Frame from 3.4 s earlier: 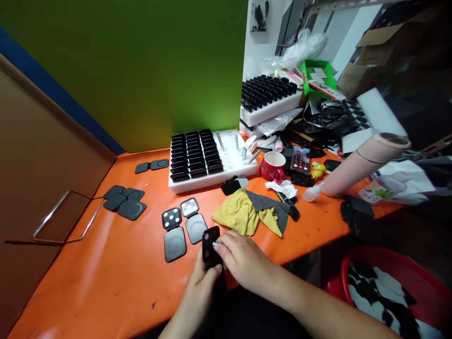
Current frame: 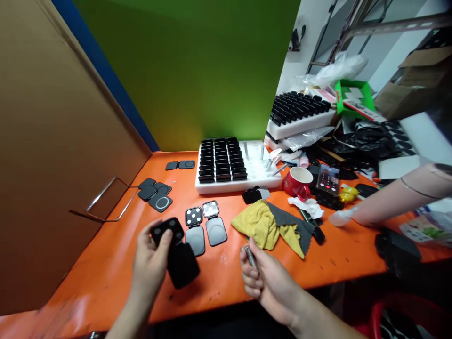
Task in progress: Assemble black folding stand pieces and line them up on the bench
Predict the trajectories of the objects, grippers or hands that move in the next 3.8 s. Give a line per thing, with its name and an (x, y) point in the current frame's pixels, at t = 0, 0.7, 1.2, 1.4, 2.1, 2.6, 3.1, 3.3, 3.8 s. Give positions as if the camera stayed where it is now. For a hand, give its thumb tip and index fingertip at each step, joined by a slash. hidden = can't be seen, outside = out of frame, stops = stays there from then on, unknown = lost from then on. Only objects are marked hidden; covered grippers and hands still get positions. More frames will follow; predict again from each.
black folding stand piece: (176, 250) (174, 238) stops
black folding stand piece: (155, 199) (151, 193) (144, 203) (174, 239) (223, 259) (223, 253) (226, 253) (228, 252) (226, 264)
small silver metal rod: (251, 258) (250, 242) (252, 243) (245, 250) (227, 247) (226, 257) (228, 262) (229, 262) (231, 243)
left hand: (172, 233)/(165, 222) (160, 196)/(148, 194) (147, 201)/(142, 195) (165, 238)/(180, 227) (228, 273)/(225, 248) (230, 269)/(229, 255) (234, 273)/(237, 265) (237, 279)/(237, 263) (231, 284)/(222, 249)
right hand: (250, 243)/(244, 259) (252, 244)/(246, 244) (255, 246)/(248, 244) (248, 249)/(241, 252) (225, 256)/(226, 250) (221, 262)/(225, 265) (224, 269)/(230, 272) (224, 267)/(229, 271) (235, 247)/(234, 258)

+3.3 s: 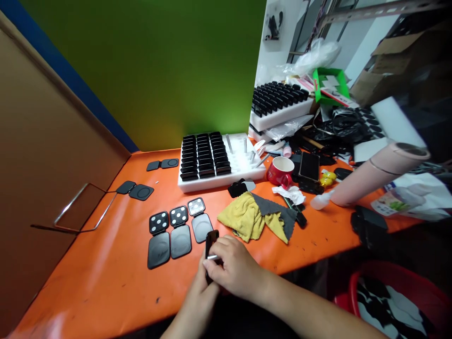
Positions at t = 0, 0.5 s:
black folding stand piece: (211, 248) (210, 260)
small silver metal rod: (212, 257) (213, 238)
left hand: (221, 273)/(222, 257) (217, 278)/(208, 245)
right hand: (207, 263)/(213, 266) (217, 242)/(217, 253)

